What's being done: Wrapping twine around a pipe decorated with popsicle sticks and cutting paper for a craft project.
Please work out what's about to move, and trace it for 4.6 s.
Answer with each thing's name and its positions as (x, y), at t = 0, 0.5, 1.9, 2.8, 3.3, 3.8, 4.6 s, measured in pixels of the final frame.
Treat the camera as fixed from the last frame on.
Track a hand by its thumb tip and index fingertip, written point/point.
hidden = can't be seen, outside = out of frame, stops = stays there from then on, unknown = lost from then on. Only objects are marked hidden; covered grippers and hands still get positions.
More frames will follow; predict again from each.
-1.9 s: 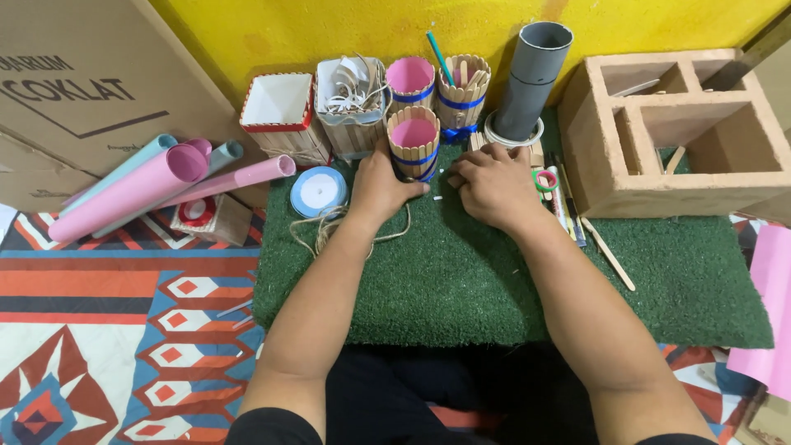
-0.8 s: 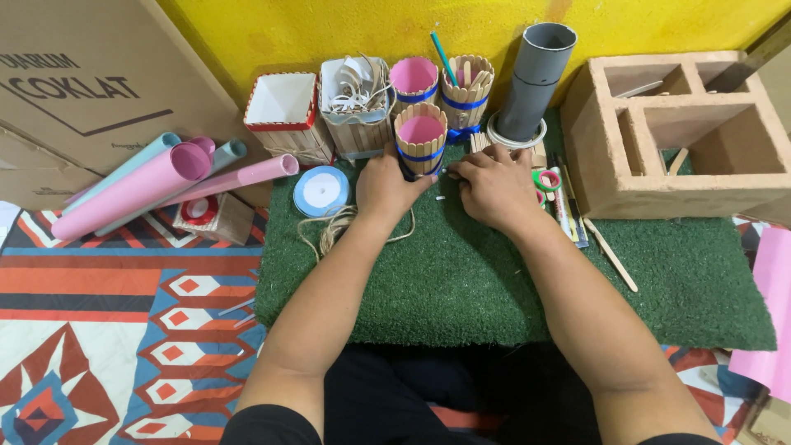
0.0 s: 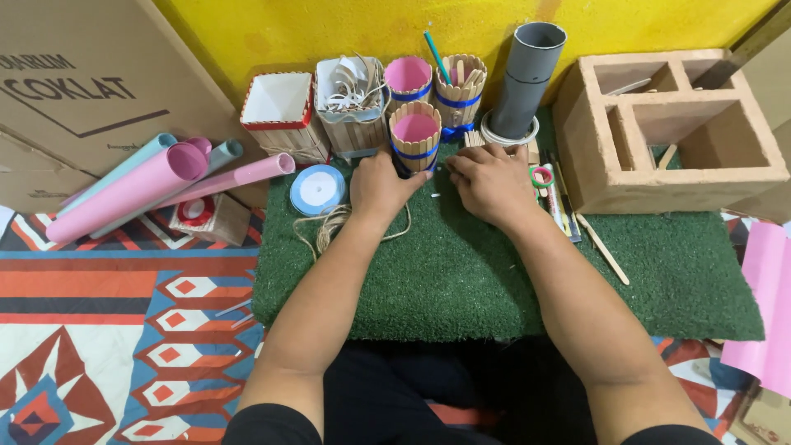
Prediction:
left hand: (426, 179)/(393, 160) (428, 175)/(396, 159) (419, 175)/(395, 158) (393, 238)/(392, 231) (373, 247)/(373, 255) (389, 242)/(377, 258) (393, 231)/(379, 254)
right hand: (456, 179)/(454, 162) (458, 181)/(454, 167) (456, 168)/(458, 159) (471, 155)/(469, 150) (494, 149)/(486, 141) (493, 172)/(486, 165) (490, 172)/(481, 163)

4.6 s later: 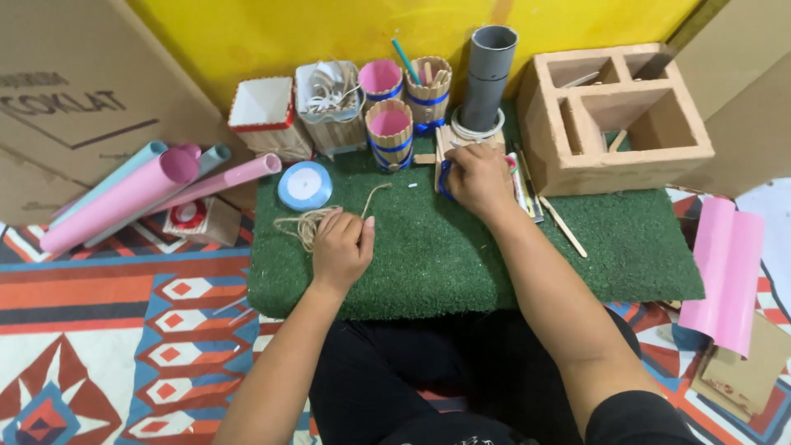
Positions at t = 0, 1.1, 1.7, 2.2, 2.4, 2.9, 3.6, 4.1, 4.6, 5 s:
gray plastic pipe: (486, 79) (510, 105) (437, 198) (430, 200) (428, 198) (398, 196) (311, 244) (304, 259) (284, 233) (342, 210)
curled pink paper sheet: (723, 274) (723, 274) (723, 274) (723, 274) (723, 274) (723, 274) (534, 122) (541, 116) (571, 136) (488, 165)
left hand: (373, 218)/(361, 240) (390, 232)/(367, 212) (408, 243)/(379, 212) (432, 241)/(417, 207) (446, 239)/(415, 213) (426, 234)/(380, 197) (311, 270)/(276, 258) (349, 257)/(316, 223) (302, 240)/(252, 205) (356, 225)/(319, 177)
right hand: (457, 166)/(448, 159) (475, 140)/(519, 94) (426, 226)/(457, 178) (426, 236)/(460, 181) (464, 243)/(479, 209) (665, 265)/(671, 264) (563, 174)/(566, 175) (562, 173)/(562, 169) (609, 251)/(632, 234) (578, 253)/(586, 234)

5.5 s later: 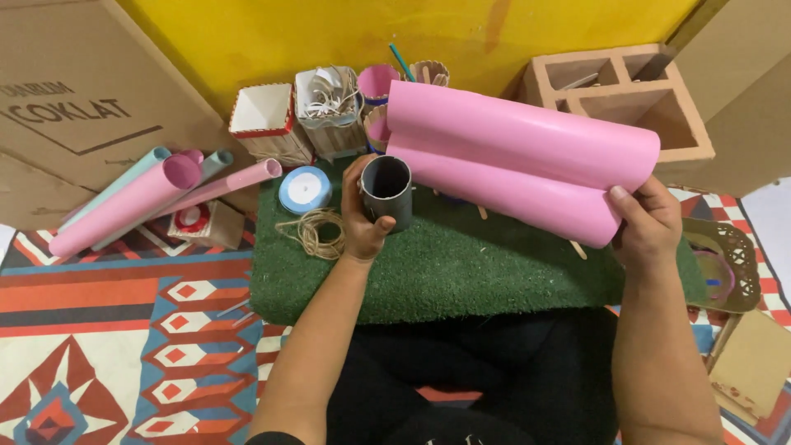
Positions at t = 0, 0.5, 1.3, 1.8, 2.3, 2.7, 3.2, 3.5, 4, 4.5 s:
gray plastic pipe: (388, 192) (384, 182) (379, 172) stops
curled pink paper sheet: (519, 158) (548, 177) (507, 252) (471, 242) (436, 250) (456, 242) (500, 182) (497, 156) (496, 148) (498, 150)
green-handled scissors: (522, 123) (522, 123) (522, 123) (518, 118) (514, 113) (511, 109) (559, 220) (518, 308) (503, 295) (502, 288)
left hand: (395, 220)/(373, 160) (383, 212)/(359, 154) (407, 283)/(413, 264) (428, 292)/(415, 265) (400, 285)/(394, 267) (406, 279)/(406, 252) (465, 197)/(459, 195) (460, 181)/(454, 177) stops
right hand: (620, 196)/(616, 171) (658, 211)/(655, 181) (596, 226)/(588, 204) (500, 154)/(489, 145) (491, 144)/(486, 140) (538, 133)/(542, 121) (566, 244)/(544, 218) (525, 335)/(508, 307) (497, 316)/(498, 291) (497, 307)/(496, 282)

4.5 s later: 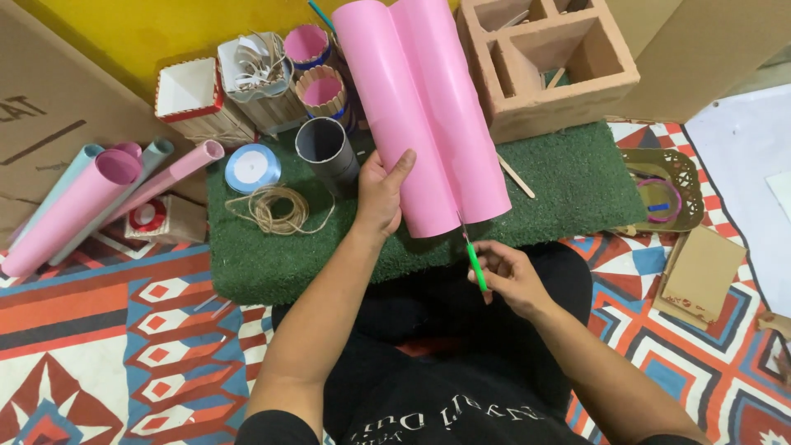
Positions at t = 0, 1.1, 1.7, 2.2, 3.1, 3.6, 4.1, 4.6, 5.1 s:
curled pink paper sheet: (424, 115) (424, 115) (423, 118) (424, 121) (425, 126) (425, 123) (425, 129) stops
green-handled scissors: (473, 256) (476, 254) (474, 252) (471, 248) (469, 239) (464, 233) (456, 229) stops
left hand: (412, 153)/(405, 149) (423, 166)/(403, 152) (422, 168)/(404, 154) (424, 169)/(405, 156) (424, 173)/(408, 161) (420, 176)/(405, 162) (418, 178)/(404, 164) stops
right hand: (471, 275)/(468, 251) (476, 277)/(468, 245) (475, 275)/(468, 242) (472, 271)/(467, 239) (470, 262)/(468, 240) (464, 256)/(467, 248) (453, 250)/(464, 254) (451, 247)/(464, 247) (448, 242)/(465, 239)

